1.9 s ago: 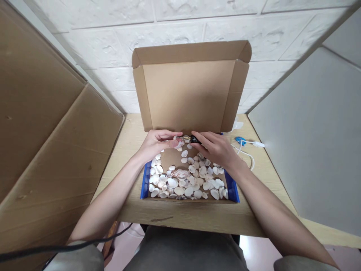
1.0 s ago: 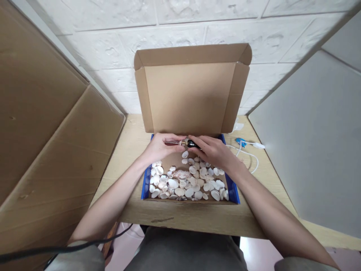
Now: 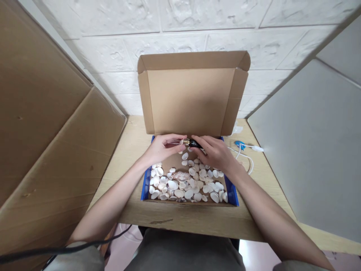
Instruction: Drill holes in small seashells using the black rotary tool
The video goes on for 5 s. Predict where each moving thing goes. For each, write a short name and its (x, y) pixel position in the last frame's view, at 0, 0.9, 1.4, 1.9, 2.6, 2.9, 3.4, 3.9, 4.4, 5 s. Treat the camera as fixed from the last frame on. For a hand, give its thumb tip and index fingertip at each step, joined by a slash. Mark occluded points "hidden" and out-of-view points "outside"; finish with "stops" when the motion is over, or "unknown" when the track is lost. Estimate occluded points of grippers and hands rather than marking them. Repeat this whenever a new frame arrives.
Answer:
small white seashell: (182, 142) (176, 135) (177, 137) stops
left hand: (186, 147)/(187, 137) (180, 138)/(182, 130) (182, 141)/(183, 132) stops

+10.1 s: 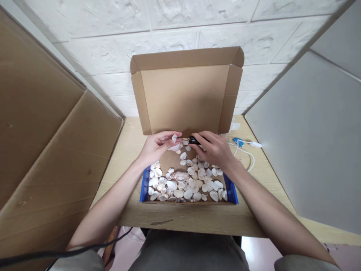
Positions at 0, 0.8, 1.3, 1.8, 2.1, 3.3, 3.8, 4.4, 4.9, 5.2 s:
small white seashell: (174, 138) (180, 144) (179, 142) (175, 138) (175, 138) (175, 140) (176, 140) (173, 137) stops
left hand: (176, 140)/(180, 133) (185, 150)/(185, 138) (183, 148)/(183, 136) (179, 142)/(179, 131) (179, 142)/(180, 131) (178, 142)/(181, 132) (179, 142)/(181, 133) (176, 138)/(179, 130) stops

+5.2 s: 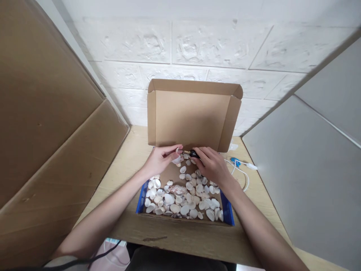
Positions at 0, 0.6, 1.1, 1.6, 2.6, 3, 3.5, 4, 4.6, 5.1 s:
small white seashell: (178, 150) (177, 149) (176, 148) (178, 152) (179, 153) (179, 153) (179, 154) (180, 154) (179, 154) (183, 157)
left hand: (181, 153)/(182, 145) (180, 151)/(182, 144) (180, 151)/(181, 143) (182, 154)/(183, 146) (182, 155)/(184, 148) (182, 155)/(184, 148) (183, 158)/(184, 148) (183, 158)/(184, 148) (183, 158)/(183, 149) (185, 162)/(186, 152)
right hand: (194, 157)/(193, 150) (195, 157)/(192, 149) (194, 158)/(193, 151) (195, 159)/(192, 152) (195, 160)/(193, 154) (194, 160)/(194, 154) (194, 161)/(193, 156) (194, 161)/(193, 156) (195, 160)/(194, 154) (191, 163)/(188, 156)

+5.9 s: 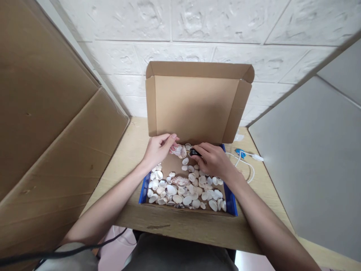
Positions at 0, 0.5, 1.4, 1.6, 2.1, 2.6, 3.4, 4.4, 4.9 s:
black rotary tool: (196, 152) (196, 155) (204, 145) (204, 145) (204, 144) (203, 145) (197, 147) (197, 148) (195, 151)
pinkish ribbed seashell: (181, 181) (181, 181) (181, 181) (181, 181) (184, 181) (183, 166) (179, 146) (178, 146) (180, 149)
left hand: (177, 135)/(180, 141) (186, 158)/(195, 150) (181, 155)/(186, 159) (178, 154)/(181, 161) (186, 187)/(186, 179) (190, 169)/(186, 170) (182, 146)/(185, 142) (182, 151)/(183, 142) (184, 156)/(186, 145)
right hand: (193, 155)/(192, 151) (193, 157)/(192, 154) (200, 146)/(201, 144) (201, 145)/(201, 144) (201, 145)/(201, 143) (200, 146)/(201, 143) (194, 151)/(194, 144) (194, 153)/(193, 142) (193, 156)/(191, 145)

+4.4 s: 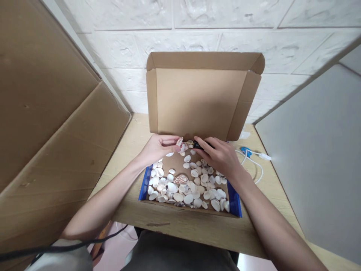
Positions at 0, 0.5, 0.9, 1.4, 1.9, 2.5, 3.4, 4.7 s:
left hand: (183, 148)/(185, 139) (185, 153)/(187, 141) (186, 155)/(188, 143) (187, 155)/(190, 143) (186, 155)/(188, 142) (181, 144)/(184, 138) stops
right hand: (196, 150)/(195, 138) (194, 153)/(193, 142) (192, 156)/(190, 143) (192, 154)/(190, 141) (190, 156)/(190, 145) (194, 151)/(195, 140) (197, 149)/(196, 138) (198, 148)/(196, 137)

